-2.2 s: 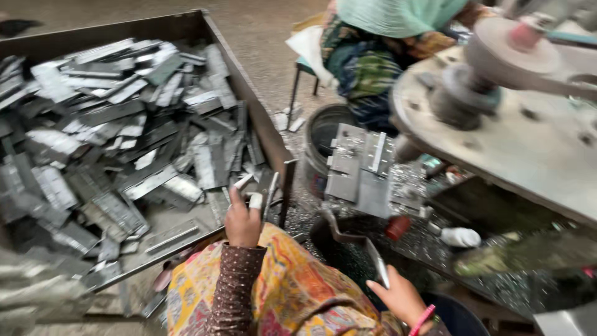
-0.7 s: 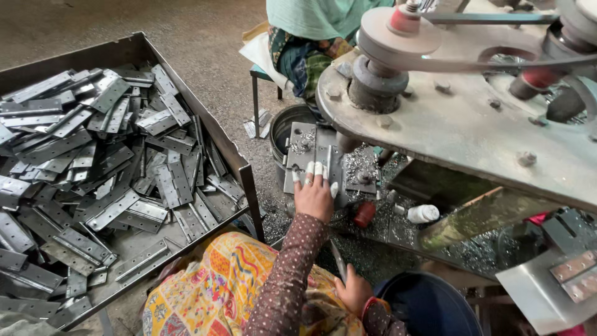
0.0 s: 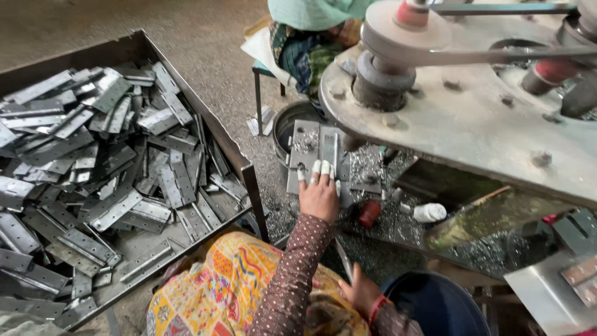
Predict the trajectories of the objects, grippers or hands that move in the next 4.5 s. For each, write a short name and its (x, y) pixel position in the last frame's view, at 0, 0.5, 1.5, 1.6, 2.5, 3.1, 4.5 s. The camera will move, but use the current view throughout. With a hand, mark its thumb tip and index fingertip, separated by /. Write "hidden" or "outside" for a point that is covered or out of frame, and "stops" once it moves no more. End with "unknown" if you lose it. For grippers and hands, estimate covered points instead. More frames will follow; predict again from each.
metal lever handle: (343, 259) (344, 256) (348, 252) (349, 251) (347, 258) (348, 250) (362, 252)
steel hinge: hidden hidden (312, 174) (309, 169) (334, 178) (334, 163) (330, 150)
left hand: (331, 189)/(329, 180) (329, 170)/(329, 168) (327, 192)/(324, 172) (323, 192)/(308, 175) (331, 202)/(329, 190) (332, 188)/(329, 176) (171, 216)/(165, 204)
right hand: (340, 281)/(357, 260) (340, 277)/(356, 260) (341, 272)/(356, 265) (342, 271)/(356, 264) (344, 278)/(363, 260) (345, 273)/(367, 254) (329, 254)/(347, 240)

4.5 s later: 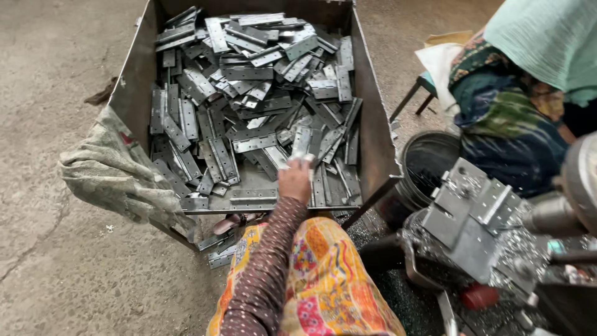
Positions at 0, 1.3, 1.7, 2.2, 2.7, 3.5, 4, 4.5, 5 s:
metal lever handle: (446, 313) (441, 303) (442, 305) (420, 305) (422, 303) (433, 299) (430, 301) (439, 301) (437, 299)
steel hinge: (495, 205) (495, 205) (506, 195) (505, 187) hidden hidden hidden hidden hidden
steel hinge: (303, 147) (418, 220) (484, 241) (485, 231) (489, 215) (499, 201) (498, 196) hidden hidden
steel hinge: hidden (385, 199) hidden hidden hidden hidden hidden (489, 262) (468, 210)
left hand: (304, 171)/(306, 159) (394, 217)/(395, 200) (470, 270)/(464, 243) (465, 253)/(468, 235) (471, 234)/(472, 223) (475, 226)/(477, 218) (478, 221)/(477, 214) (472, 258)/(478, 251) (465, 232)/(452, 206)
right hand: (409, 290)/(434, 289) (427, 318)/(446, 322) (424, 316)/(444, 319) (407, 318)/(429, 314) (410, 315)/(430, 313) (418, 318)/(441, 318) (417, 320)/(438, 321) (423, 315)/(439, 319) (420, 315)/(440, 317)

